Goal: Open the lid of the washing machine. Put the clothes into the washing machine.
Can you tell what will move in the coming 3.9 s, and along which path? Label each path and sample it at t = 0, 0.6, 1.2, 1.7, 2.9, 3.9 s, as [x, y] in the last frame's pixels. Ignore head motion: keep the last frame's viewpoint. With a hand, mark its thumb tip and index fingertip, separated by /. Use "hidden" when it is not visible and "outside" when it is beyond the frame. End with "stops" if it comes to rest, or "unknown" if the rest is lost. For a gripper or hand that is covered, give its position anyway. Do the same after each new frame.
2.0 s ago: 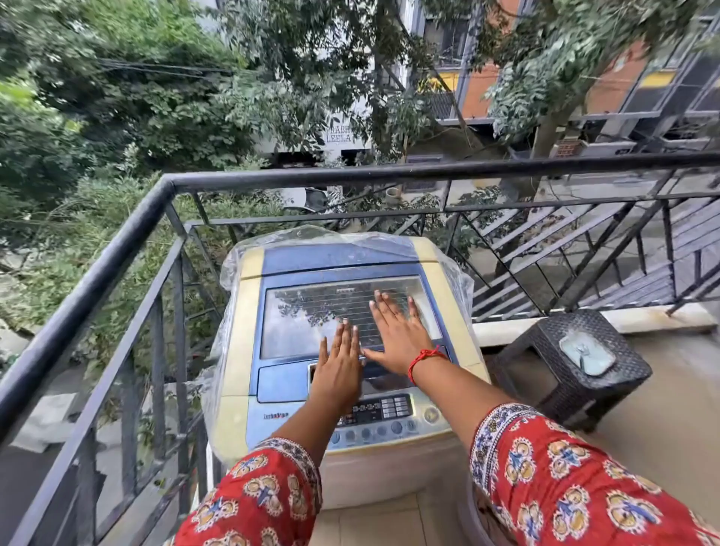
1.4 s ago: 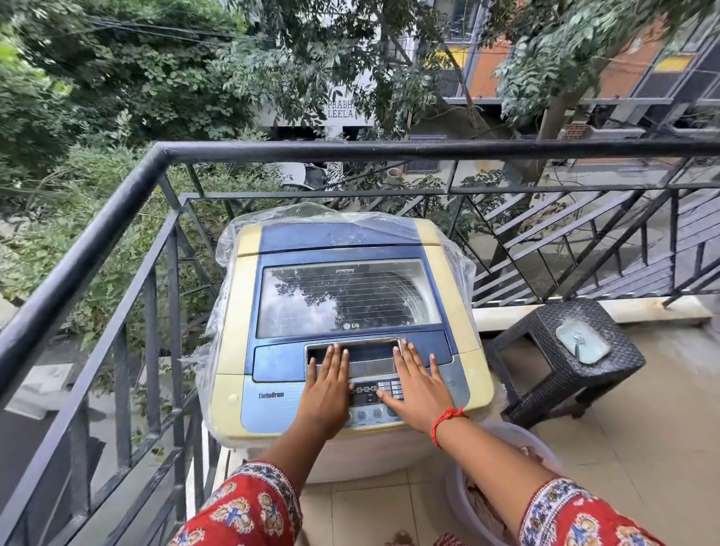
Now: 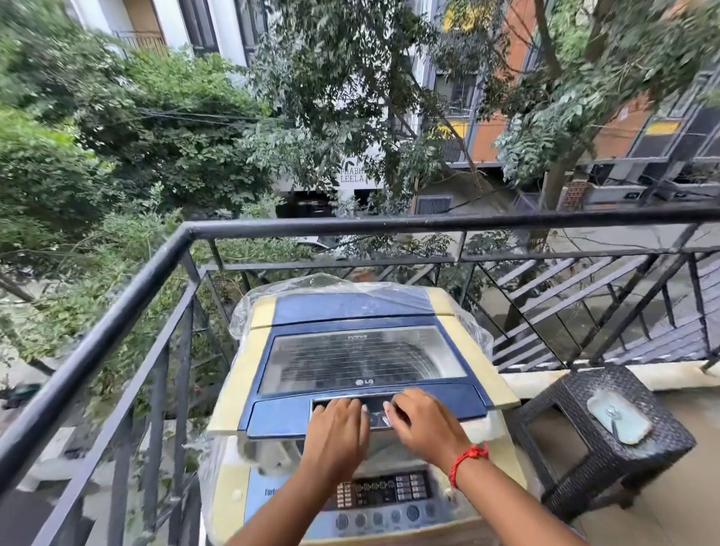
blue and cream washing machine lid: [360, 360] [341, 308] [354, 271] [359, 266] [357, 276] [357, 276]
left hand: [365, 408]/[359, 426] [360, 283]/[343, 308] [351, 192]/[338, 212] [349, 177]/[335, 203] [365, 217]/[354, 184] [646, 422]/[664, 373]
right hand: [387, 403]/[398, 418] [384, 276]/[404, 299] [367, 193]/[379, 215] [368, 183]/[382, 203] [371, 219]/[372, 185] [651, 428]/[700, 381]

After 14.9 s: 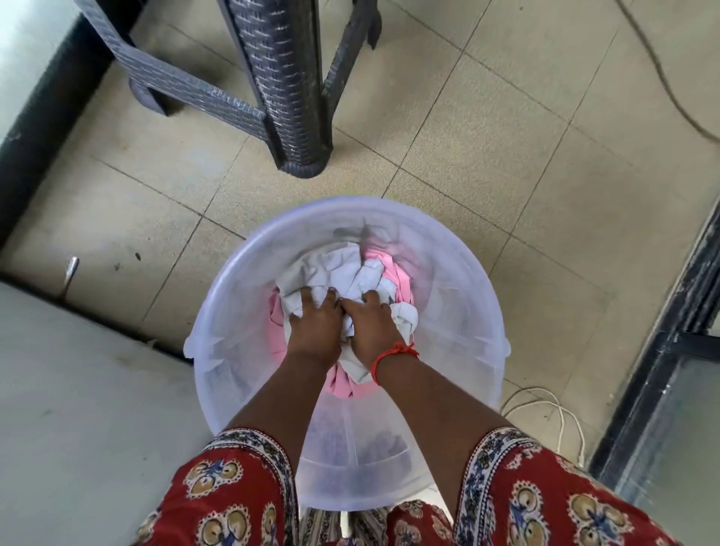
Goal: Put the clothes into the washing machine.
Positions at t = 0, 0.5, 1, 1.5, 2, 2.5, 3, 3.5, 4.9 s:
white garment: [343, 302] [348, 300] [406, 302] hidden hidden hidden hidden hidden outside
left hand: [328, 331]/[339, 298] [335, 359]/[347, 305] unknown
right hand: [350, 320]/[338, 303] [368, 351]/[352, 329] unknown

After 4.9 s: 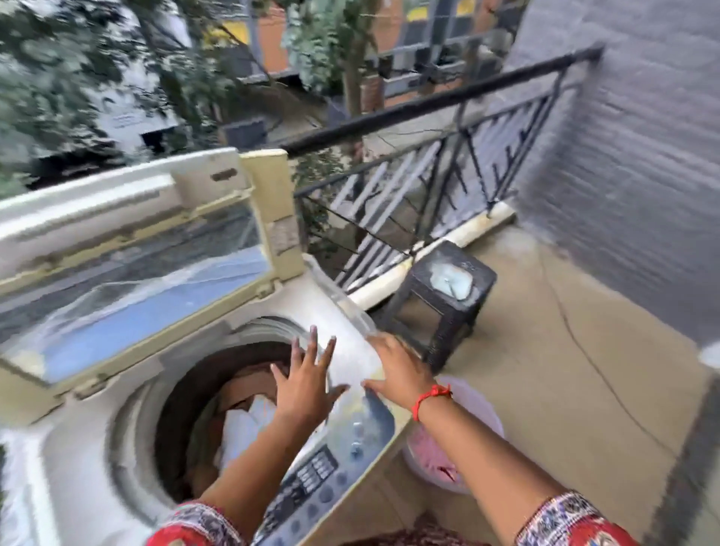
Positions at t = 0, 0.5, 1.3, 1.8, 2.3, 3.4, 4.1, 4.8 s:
pink garment: [433, 453] [433, 453] [433, 453] [433, 453] [432, 443] [453, 429] [509, 351] [518, 302]
left hand: [350, 386]/[333, 336] [512, 394]/[492, 340] [461, 427]/[458, 387] [436, 458]/[439, 415] [425, 450]/[432, 425] [449, 444]/[452, 428] [510, 356]/[510, 335] [511, 299]/[503, 261]
right hand: [361, 381]/[365, 337] [506, 387]/[512, 341] [460, 420]/[467, 386] [439, 450]/[447, 414] [441, 453]/[434, 425] [458, 439]/[455, 425] [517, 353]/[507, 338] [523, 289]/[506, 257]

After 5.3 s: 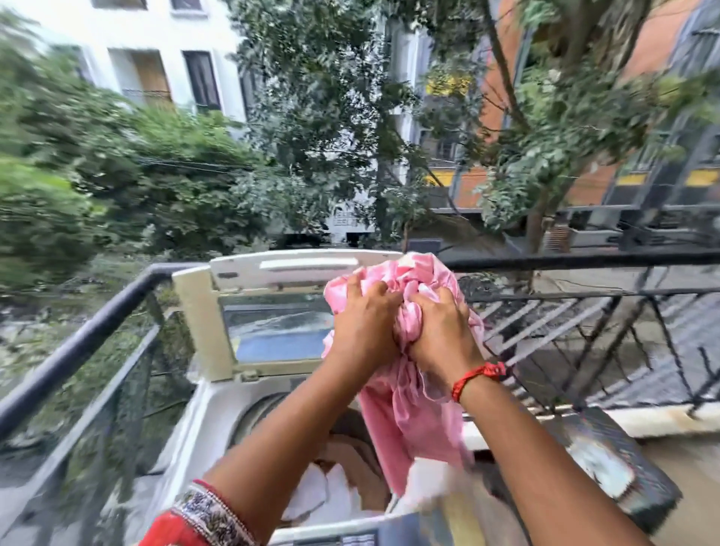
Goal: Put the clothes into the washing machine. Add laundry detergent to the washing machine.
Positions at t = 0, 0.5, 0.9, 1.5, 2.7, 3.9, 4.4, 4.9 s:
pink garment: [405, 355] [318, 396] [317, 413] [322, 467] [339, 513] stops
left hand: [395, 338]/[401, 291] [306, 363]/[308, 331] [312, 400]/[306, 365] [309, 440]/[307, 406] [296, 389]/[312, 393] [304, 403]/[309, 423] [316, 401]/[324, 435] [486, 369]/[474, 392]
right hand: [412, 333]/[407, 290] [314, 356]/[312, 323] [314, 393]/[310, 364] [331, 426]/[323, 414] [343, 389]/[337, 385] [344, 402]/[336, 405] [351, 404]/[341, 410] [511, 396]/[506, 395]

